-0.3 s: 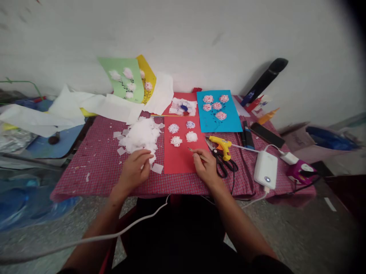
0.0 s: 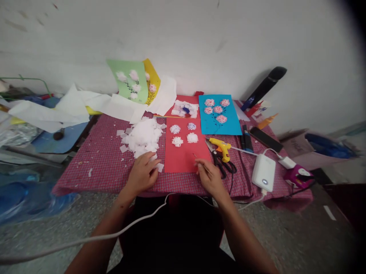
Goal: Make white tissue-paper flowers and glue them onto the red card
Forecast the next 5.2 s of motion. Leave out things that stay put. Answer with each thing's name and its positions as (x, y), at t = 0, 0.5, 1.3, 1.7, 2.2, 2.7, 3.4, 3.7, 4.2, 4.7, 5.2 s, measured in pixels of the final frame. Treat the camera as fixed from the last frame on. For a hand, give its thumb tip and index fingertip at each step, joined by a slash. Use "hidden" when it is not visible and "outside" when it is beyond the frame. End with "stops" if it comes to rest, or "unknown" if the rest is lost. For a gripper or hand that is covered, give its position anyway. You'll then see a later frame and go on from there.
thin wooden stick: (202, 165) (207, 165) (204, 166) (205, 167) (204, 166) (204, 164) (183, 173) (182, 172) (185, 171) (183, 170) (183, 172)
small white tissue-paper square: (160, 167) (160, 167) (160, 167) (160, 167) (160, 167) (159, 164) (165, 162) (166, 162) (167, 168) stops
left hand: (156, 168)/(161, 161) (158, 168)/(158, 167) (157, 167)/(158, 168) (156, 173)/(160, 166) (158, 170)/(160, 171) (154, 164)/(156, 166) (164, 161)/(164, 162) (163, 161)/(165, 163) (166, 170)/(166, 169) unknown
right hand: (199, 165)/(195, 162) (202, 165)/(199, 160) (202, 166)/(197, 162) (200, 166)/(197, 162) (200, 166)/(197, 162) (201, 166)/(198, 162) (185, 173)/(177, 168) (181, 172)/(175, 168) (185, 167)/(179, 167) (183, 171)/(179, 167) (187, 172)/(187, 177)

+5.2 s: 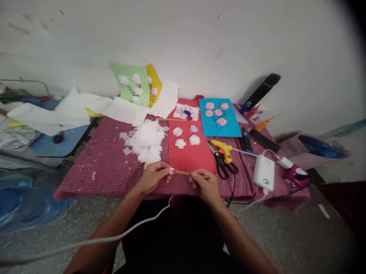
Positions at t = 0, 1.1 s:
small white tissue-paper square: (172, 171) (177, 164)
left hand: (172, 170)/(170, 171) (178, 162)/(178, 164)
right hand: (192, 173)/(192, 178) (186, 180)/(180, 189)

